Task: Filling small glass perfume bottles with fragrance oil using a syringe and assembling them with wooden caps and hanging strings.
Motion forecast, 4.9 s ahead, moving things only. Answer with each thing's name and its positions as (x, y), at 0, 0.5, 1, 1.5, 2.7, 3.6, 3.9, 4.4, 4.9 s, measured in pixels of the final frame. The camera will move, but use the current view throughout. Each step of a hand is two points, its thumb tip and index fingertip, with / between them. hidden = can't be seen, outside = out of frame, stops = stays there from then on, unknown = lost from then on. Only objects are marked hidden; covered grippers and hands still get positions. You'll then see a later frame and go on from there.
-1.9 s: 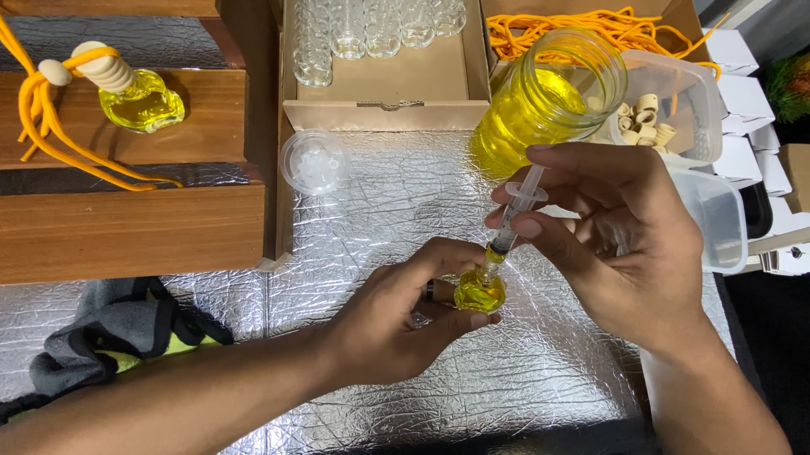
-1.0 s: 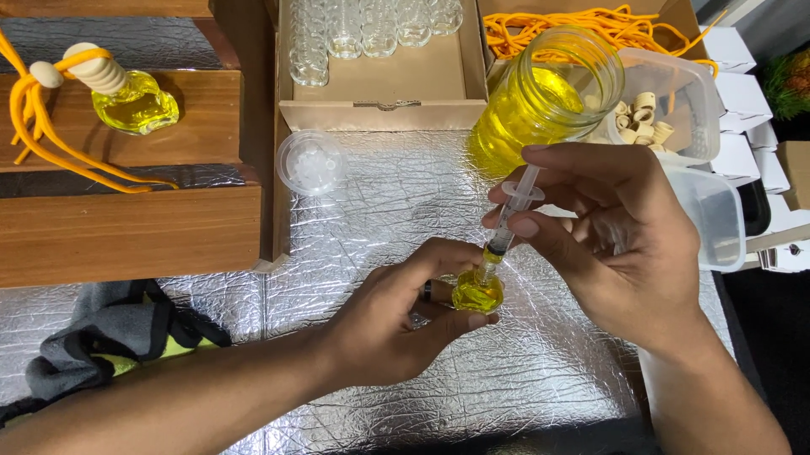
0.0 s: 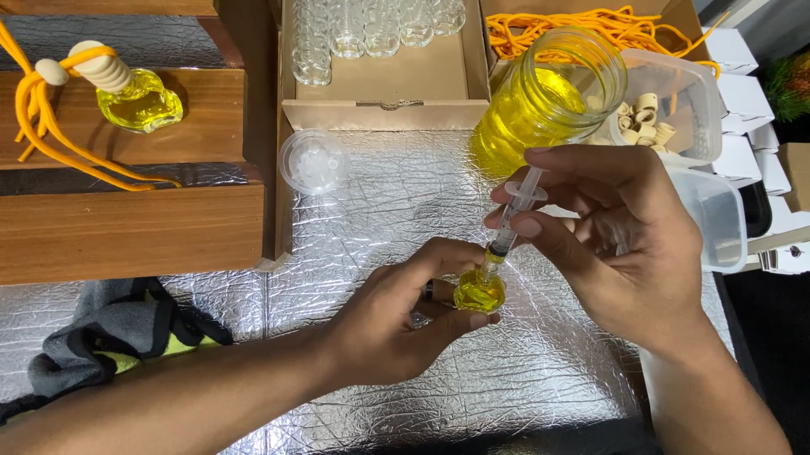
clear plastic syringe: (518, 206) (517, 206) (518, 206) (515, 198) (656, 91) (660, 92) outside (688, 229) hidden
small glass perfume bottle: (478, 292) (478, 292) (479, 288) (474, 282) (473, 281) (471, 277) (472, 276) (476, 274) (470, 270)
left hand: (483, 318)/(486, 263) (483, 320)/(486, 264) (480, 319)/(485, 260) (478, 308)/(481, 253) (476, 310)/(485, 256) (474, 301)/(481, 250) (476, 304)/(483, 252) (479, 302)/(484, 253) (474, 298)/(483, 246)
right hand: (518, 231)/(547, 163) (518, 231)/(545, 164) (519, 228)/(545, 162) (520, 198)/(539, 144) (661, 85)/(717, 106) (658, 84)/(768, 70) (797, 83)/outside (688, 214)/(723, 219) (685, 197)/(697, 201)

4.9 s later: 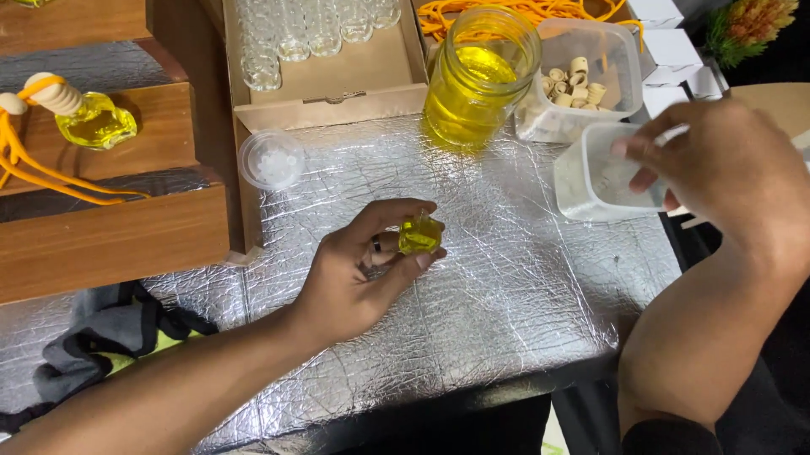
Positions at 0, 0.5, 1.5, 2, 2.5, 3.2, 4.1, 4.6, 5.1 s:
small glass perfume bottle: (420, 235) (414, 236) (410, 233) (408, 228) (402, 217) (407, 218) (407, 222) stops
small translucent plastic stopper: hidden hidden hidden hidden hidden (431, 198) (412, 201) (410, 200) hidden
left hand: (427, 260)/(428, 212) (427, 259)/(422, 220) (410, 251)/(419, 209) (414, 247)/(421, 212) (415, 239)/(414, 205) (418, 239)/(413, 204) (416, 242)/(418, 201) (405, 237)/(408, 201) (410, 241)/(425, 207)
right hand: (618, 148)/(632, 150) (442, 124)/(457, 116) (282, 164)/(281, 157) (432, 128)/(405, 127) (431, 178)/(437, 167) (452, 184)/(451, 171) (434, 215)/(419, 192) (417, 252)/(406, 189) (416, 254)/(407, 200)

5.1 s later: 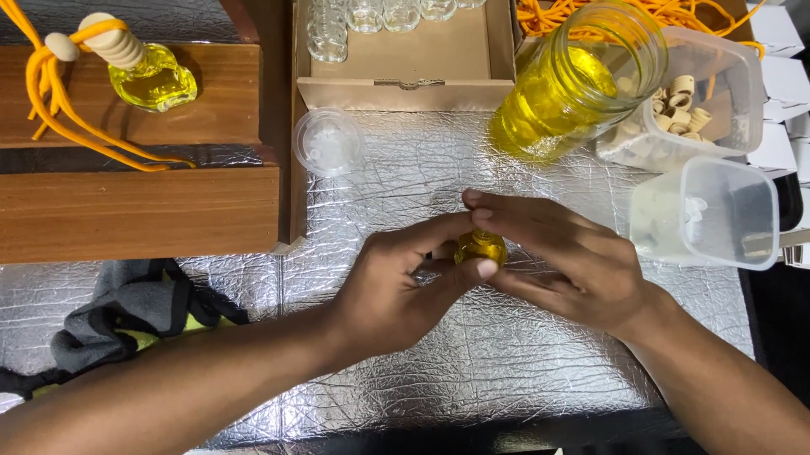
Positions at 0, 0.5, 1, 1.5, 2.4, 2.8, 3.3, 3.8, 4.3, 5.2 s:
small glass perfume bottle: (481, 249) (482, 244) (486, 248) (483, 247) (514, 227) (506, 226) (500, 222) (499, 223) (535, 212) (502, 245)
grey and green cloth: (139, 316) (139, 316) (139, 316) (139, 316) (139, 316) (139, 316) (205, 356) (306, 413) (400, 355) (431, 322)
left hand: (486, 271)/(506, 231) (490, 273)/(492, 237) (495, 281)/(491, 233) (488, 278)/(488, 229) (462, 243)/(450, 208) (497, 452)/(456, 404) (224, 370)/(142, 345) (357, 406)/(309, 402) (460, 228)/(432, 280) (416, 215)/(366, 254)
right hand: (480, 278)/(487, 221) (476, 266)/(486, 211) (476, 275)/(484, 213) (478, 269)/(486, 212) (482, 255)/(515, 183) (485, 261)/(507, 189) (481, 260)/(505, 180) (478, 259)/(502, 186) (501, 242)/(544, 168) (487, 293)/(505, 201)

